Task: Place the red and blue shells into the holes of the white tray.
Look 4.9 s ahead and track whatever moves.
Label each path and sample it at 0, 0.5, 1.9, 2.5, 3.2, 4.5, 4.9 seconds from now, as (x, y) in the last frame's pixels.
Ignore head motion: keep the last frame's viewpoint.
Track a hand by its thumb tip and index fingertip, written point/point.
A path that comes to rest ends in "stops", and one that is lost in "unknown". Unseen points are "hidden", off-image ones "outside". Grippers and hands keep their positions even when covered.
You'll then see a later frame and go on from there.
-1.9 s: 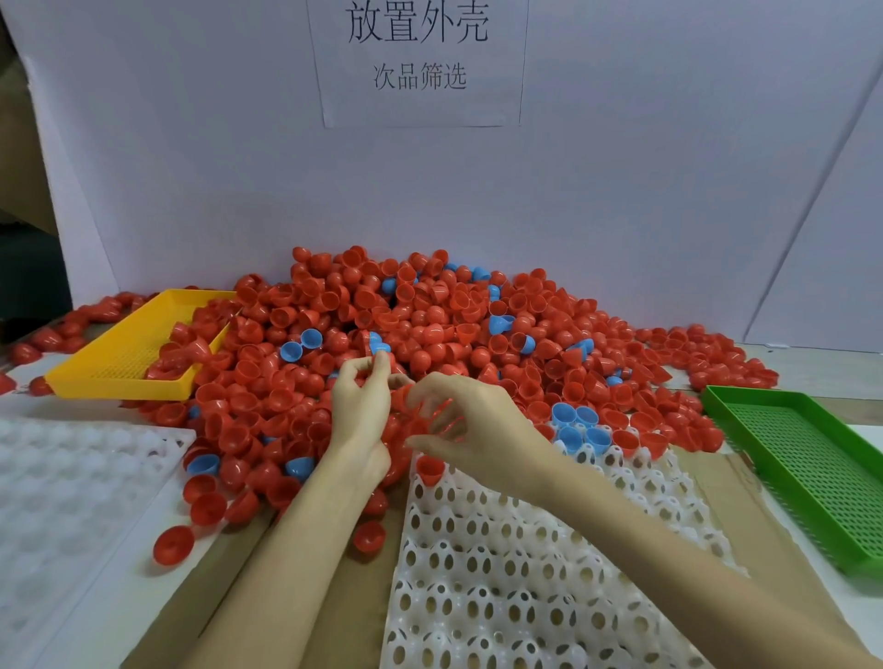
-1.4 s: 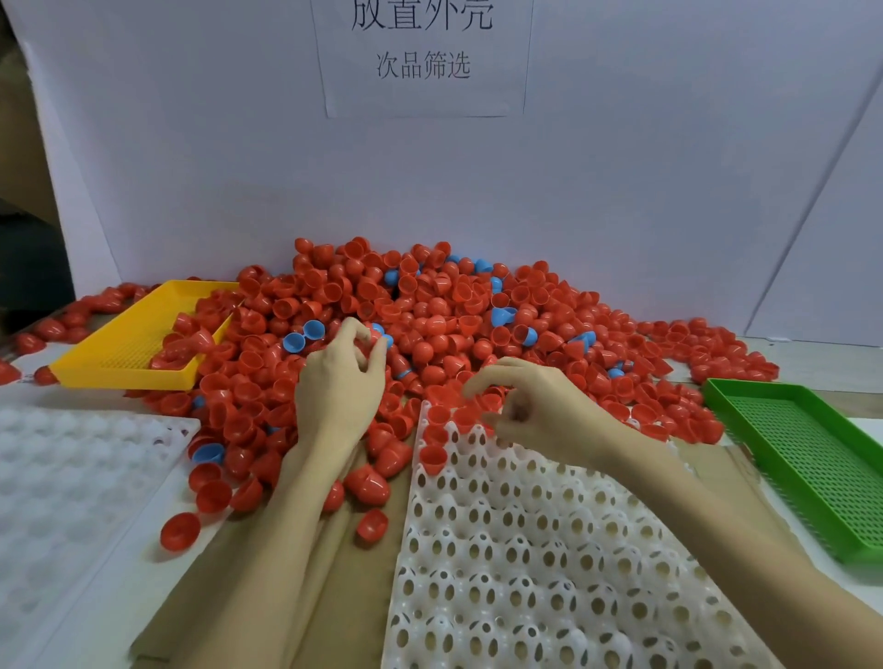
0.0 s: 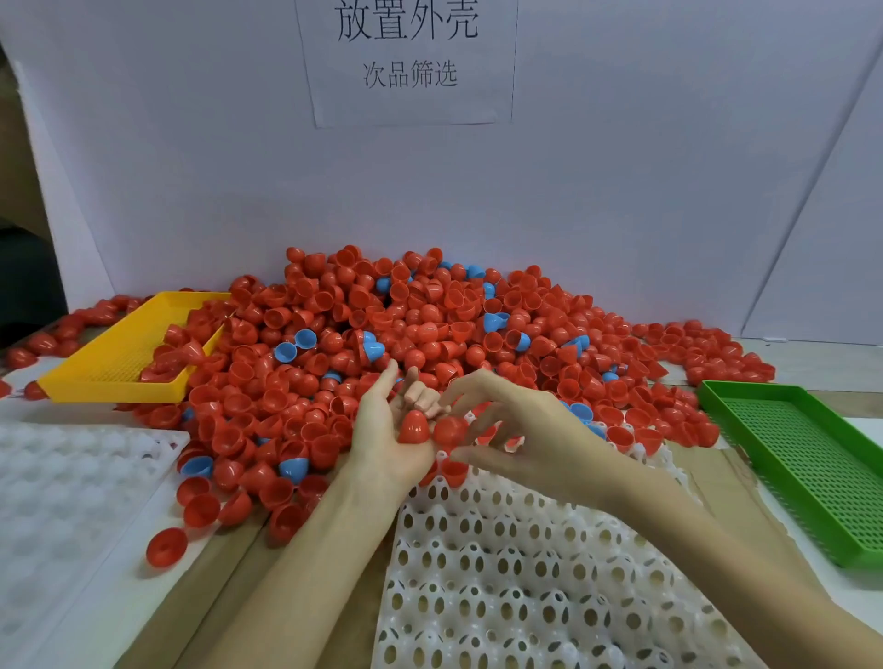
red plastic shell pair: (432, 429) (525, 387) (486, 450) (499, 463) stops
red plastic shell pair: hidden hidden hidden hidden hidden (444, 359) (545, 389)
left hand: (405, 359)/(420, 375) (512, 402)/(518, 374) (507, 472)/(494, 466) (422, 382)/(428, 366) (393, 396)/(396, 390) (429, 364)/(434, 349) (505, 380)/(529, 387)
right hand: (457, 449)/(447, 406) (547, 380)/(528, 374) (586, 377)/(565, 373) (592, 374)/(569, 376) (590, 378)/(569, 387) (589, 377)/(568, 385) (556, 404)/(538, 367)

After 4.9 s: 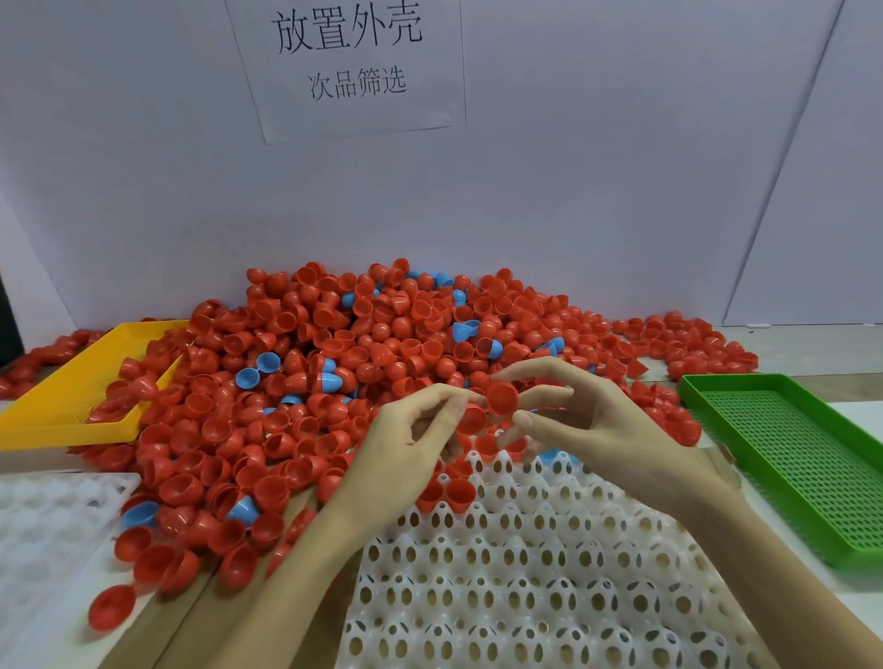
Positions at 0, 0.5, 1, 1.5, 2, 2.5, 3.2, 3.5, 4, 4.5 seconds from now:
red plastic shell pair: (488, 408) (487, 420) (501, 413) (208, 367) (111, 363) stops
red plastic shell pair: hidden hidden hidden hidden hidden (401, 346) (495, 415) (492, 420) (497, 442) (494, 482)
left hand: (460, 396)/(488, 401) (461, 396)/(465, 409) (491, 419)/(488, 420) (240, 345)/(236, 356) (300, 335)/(307, 330) (393, 354)/(399, 336) (483, 439)/(484, 425) (480, 440)/(482, 420) (485, 445)/(488, 428) (492, 477)/(501, 471)
right hand: (515, 418)/(496, 379) (513, 424)/(501, 395) (510, 431)/(510, 399) (530, 405)/(517, 382) (534, 403)/(516, 391) (534, 403)/(517, 401) (520, 419)/(510, 406) (518, 417)/(510, 401) (518, 410)/(499, 418) (541, 389)/(520, 394)

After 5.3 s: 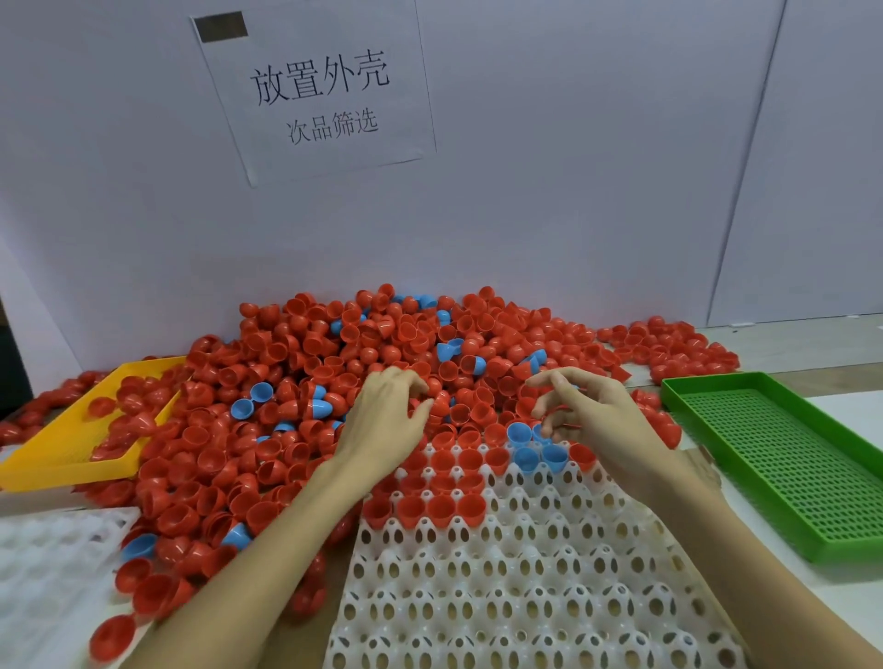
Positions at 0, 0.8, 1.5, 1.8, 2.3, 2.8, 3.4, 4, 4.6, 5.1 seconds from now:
red plastic shell pair: (429, 395) (480, 395) (487, 453) (504, 488) stops
red plastic shell pair: hidden hidden hidden hidden hidden (413, 406) (474, 429) (494, 450) (540, 492) (538, 492)
left hand: (430, 396)/(427, 388) (467, 420)/(469, 413) (480, 460)/(486, 441) (510, 479)/(520, 458) (465, 435)/(483, 428) (407, 407)/(408, 405) (463, 431)/(462, 429) (506, 476)/(491, 426) (461, 457)/(458, 458) (466, 398)/(476, 390)
right hand: (552, 376)/(527, 387) (516, 393)/(495, 377) (497, 425)/(471, 421) (532, 387)/(508, 395) (547, 379)/(519, 391) (550, 378)/(523, 392) (489, 433)/(476, 413) (502, 445)/(495, 441) (522, 475)/(522, 470) (530, 407)/(531, 417)

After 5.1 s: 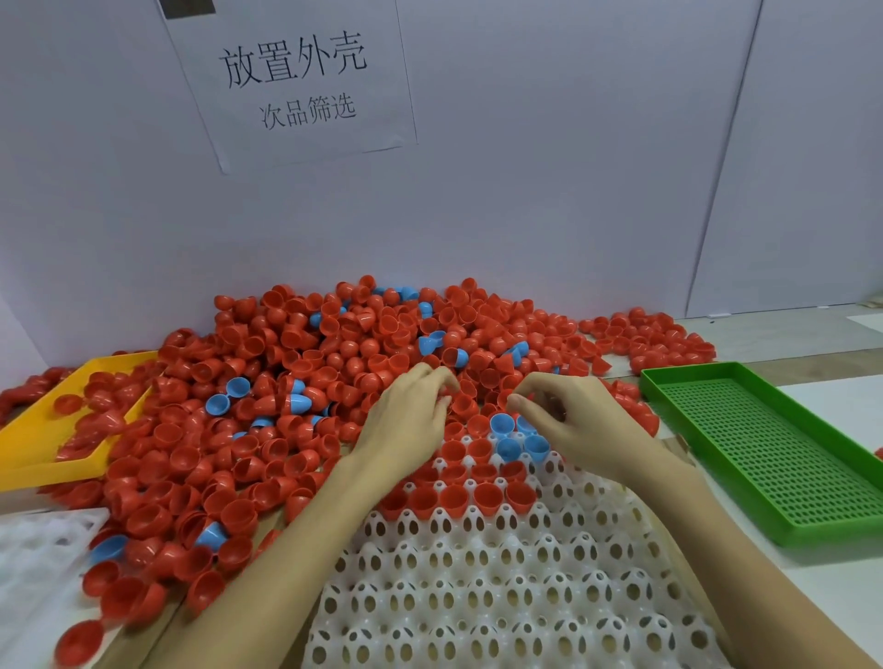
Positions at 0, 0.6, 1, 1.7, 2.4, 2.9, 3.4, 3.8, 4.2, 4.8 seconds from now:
red plastic shell pair: hidden (441, 389) (445, 395) (456, 438) (546, 484) stops
red plastic shell pair: hidden hidden hidden hidden hidden hidden hidden (395, 354) (464, 408) (565, 446)
red plastic shell pair: hidden hidden hidden hidden hidden hidden hidden hidden (442, 401) (450, 431)
left hand: (447, 392)/(457, 384) (453, 400)/(444, 378) (458, 411)/(443, 387) (469, 452)/(461, 416) (351, 432)/(353, 420) (333, 423)/(348, 405) (396, 390)/(385, 373) (404, 351)/(404, 338) (455, 402)/(451, 377) (454, 436)/(458, 409)
right hand: (511, 400)/(512, 411) (515, 398)/(514, 409) (505, 395)/(497, 374) (482, 415)/(467, 417) (539, 483)/(540, 469) (521, 422)/(536, 441) (515, 414)/(524, 434) (514, 405)/(518, 419) (476, 420)/(466, 387) (544, 410)/(541, 423)

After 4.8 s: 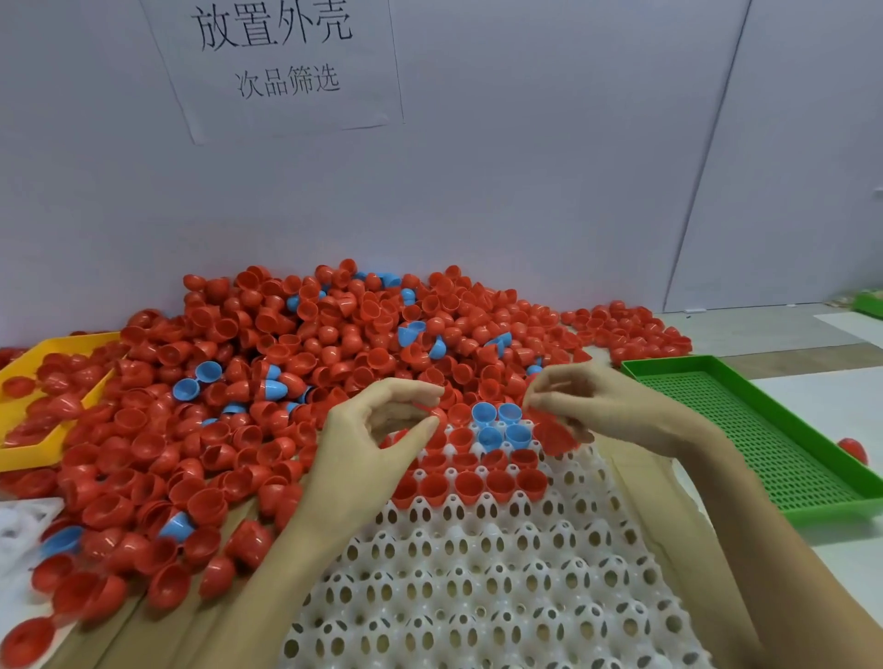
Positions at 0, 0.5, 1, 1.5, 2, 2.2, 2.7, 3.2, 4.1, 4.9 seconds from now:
red plastic shell pair: (552, 433) (553, 466) stops
red plastic shell pair: (433, 418) (457, 422) (463, 410) (454, 425) (575, 429) (592, 459) (579, 456) (581, 466) stops
red plastic shell pair: hidden hidden hidden hidden hidden hidden hidden hidden (416, 431) (304, 534)
left hand: (437, 424)/(442, 395) (456, 436)/(463, 390) (443, 419)/(457, 379) (443, 421)/(443, 389) (489, 518)/(459, 392) (485, 523)/(461, 400) (474, 509)/(472, 423) (396, 357)/(413, 333) (410, 428)/(411, 396) (328, 537)/(332, 523)
right hand: (528, 398)/(525, 411) (525, 416)/(536, 418) (478, 414)/(480, 408) (467, 419)/(453, 403) (579, 434)/(574, 431) (590, 463)/(586, 454) (571, 447)/(566, 444) (520, 402)/(515, 421) (452, 425)/(432, 403) (481, 393)/(464, 374)

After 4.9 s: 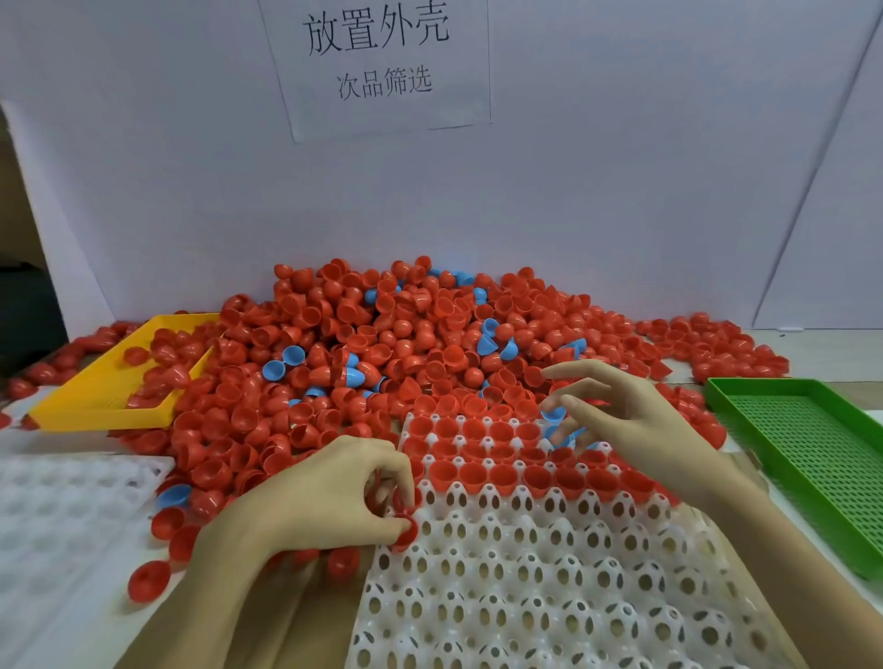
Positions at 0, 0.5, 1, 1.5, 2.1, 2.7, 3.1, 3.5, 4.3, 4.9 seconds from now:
red plastic shell pair: hidden hidden (454, 348) (480, 362) (513, 434) (435, 521) stops
red plastic shell pair: hidden hidden hidden hidden hidden hidden hidden hidden (469, 371) (506, 433)
left hand: (409, 524)/(413, 510) (385, 417)/(396, 419) (460, 358)/(464, 332) (493, 376)/(471, 307) (484, 428)/(510, 434) (437, 523)/(447, 510) (441, 436)/(447, 438) (419, 352)/(420, 329) (462, 378)/(467, 344) (498, 421)/(496, 433)
right hand: (564, 398)/(547, 377) (579, 391)/(561, 372) (593, 385)/(576, 366) (575, 389)/(556, 370) (529, 441)/(528, 419) (567, 398)/(547, 393) (564, 398)/(547, 400) (564, 399)/(547, 401) (569, 395)/(550, 394) (526, 442)/(524, 433)

